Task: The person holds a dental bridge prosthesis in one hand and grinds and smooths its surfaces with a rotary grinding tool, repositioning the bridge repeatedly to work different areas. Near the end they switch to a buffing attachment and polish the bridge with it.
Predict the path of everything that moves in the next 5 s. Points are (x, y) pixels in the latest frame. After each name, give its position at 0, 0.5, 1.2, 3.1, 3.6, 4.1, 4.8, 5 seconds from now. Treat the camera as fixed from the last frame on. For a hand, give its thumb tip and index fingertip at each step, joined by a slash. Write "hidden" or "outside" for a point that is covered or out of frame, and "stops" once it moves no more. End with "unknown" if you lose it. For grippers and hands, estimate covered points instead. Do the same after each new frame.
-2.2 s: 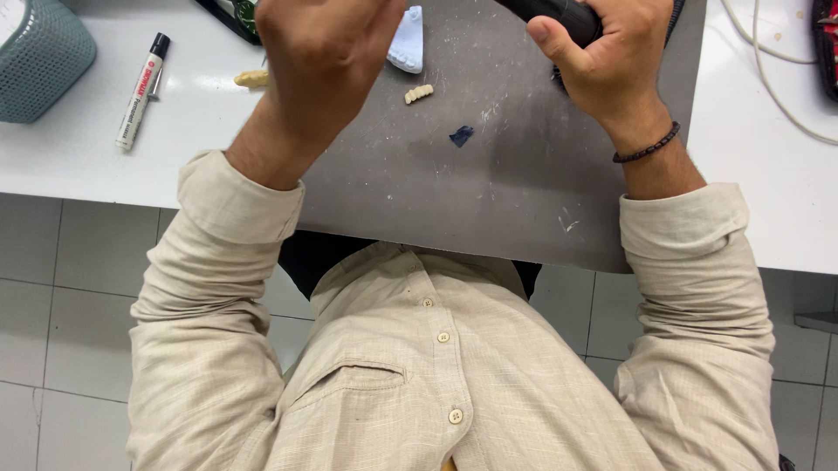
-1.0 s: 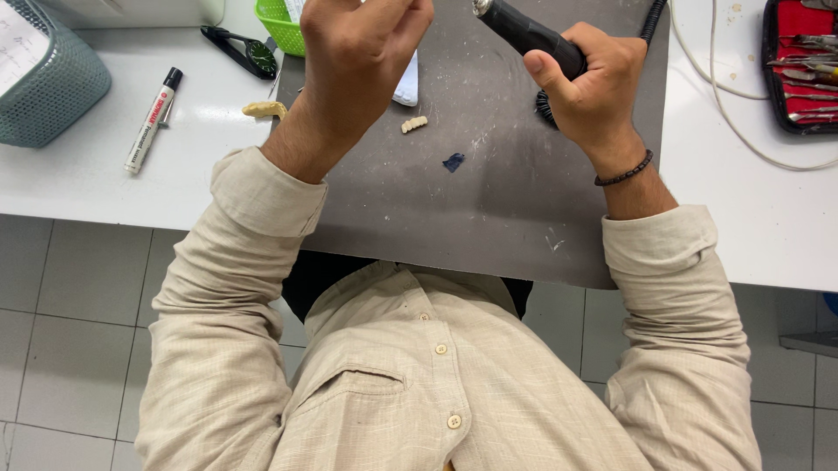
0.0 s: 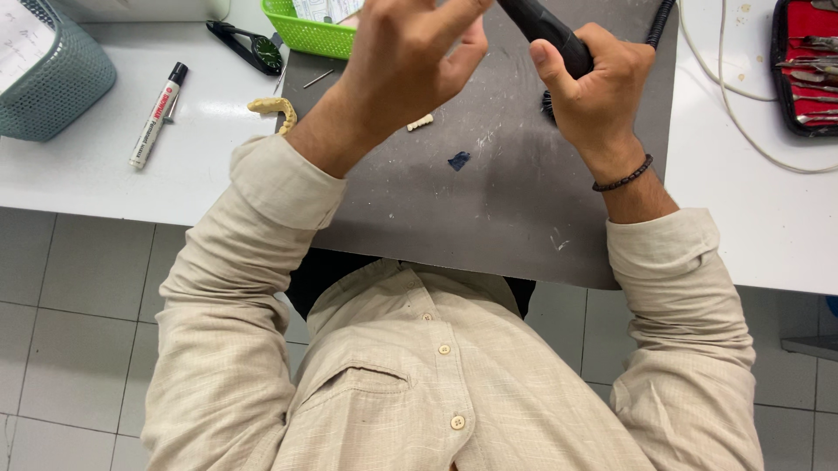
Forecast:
black rotary handpiece: (546, 29) (602, 33) (559, 52) hidden hidden (640, 61) (577, 232) (580, 205)
small ivory dental bridge: (420, 123) (420, 123) hidden (490, 214) (501, 216) (500, 203) stops
left hand: (459, 15)/outside (507, 43)/outside (556, 67)/(562, 18) (481, 227)/(491, 216) (493, 232)/(501, 219) (494, 216)/(501, 203) (502, 223)/(509, 197) (491, 223)/(497, 203)
right hand: (506, 21)/(559, 62) outside/(564, 31) (522, 74)/(527, 88) unknown

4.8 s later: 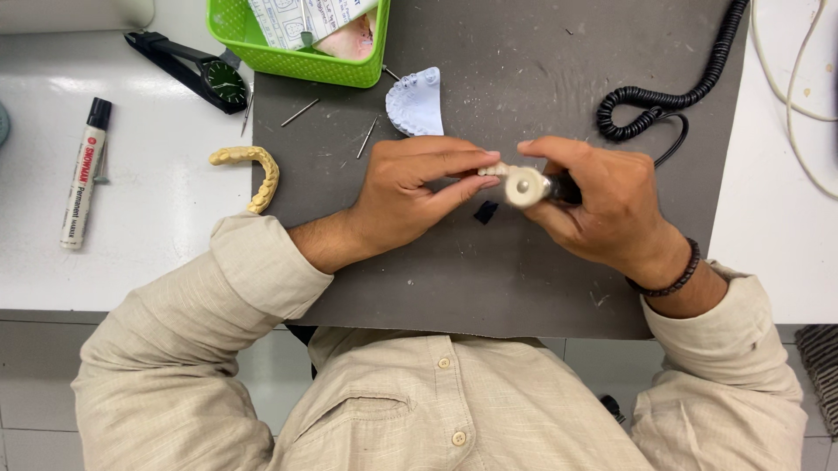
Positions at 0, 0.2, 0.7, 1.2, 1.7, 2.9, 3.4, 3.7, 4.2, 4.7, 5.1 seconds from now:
black rotary handpiece: (563, 188) (566, 159) (570, 181) (565, 186) (563, 190) (571, 186) (569, 187) stops
small ivory dental bridge: (494, 170) (493, 173) (494, 202) (491, 206) (490, 202) (485, 195) (483, 193) (483, 193) (478, 195) (493, 196) (490, 205)
left hand: (487, 183)/(494, 156) (476, 183)/(482, 163) (475, 214)/(487, 199) (478, 217)/(489, 204) (475, 212)/(483, 201) (470, 204)/(481, 183) (470, 204)/(479, 184) (469, 203)/(479, 185) (469, 206)/(478, 186) (463, 206)/(484, 191) (463, 223)/(486, 202)
right hand: (511, 190)/(529, 156) (530, 167)/(551, 152) (491, 206)/(556, 192) (489, 208)/(550, 199) (486, 211)/(553, 200) (485, 202)/(565, 200) (486, 199)/(567, 199) (487, 196)/(565, 201) (475, 209)/(554, 202) (494, 193)/(560, 199) (487, 210)/(558, 207)

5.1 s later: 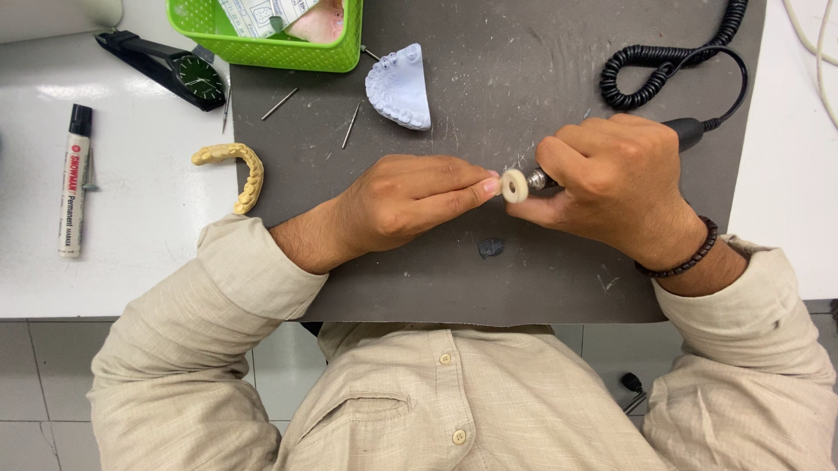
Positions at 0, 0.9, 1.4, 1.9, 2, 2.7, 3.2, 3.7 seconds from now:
black rotary handpiece: (580, 165) (581, 164) (588, 189) (556, 195) (563, 201) (559, 180) (576, 148) (583, 153)
small ivory dental bridge: (500, 184) (497, 186) (500, 167) (480, 169) (479, 166) (489, 149) (498, 161) (498, 167)
left hand: (473, 204)/(496, 181) (476, 201)/(494, 183) (470, 187)/(486, 168) (484, 199)/(496, 155) (483, 190)/(495, 149) (472, 163)/(493, 131) (484, 173)/(497, 145) (491, 184)/(502, 157)
right hand: (498, 189)/(572, 182) (495, 193)/(574, 184) (508, 181)/(525, 152) (497, 187)/(506, 160) (495, 197)/(505, 167) (497, 168)/(509, 145) (504, 159)/(551, 149) (493, 175)/(571, 170)

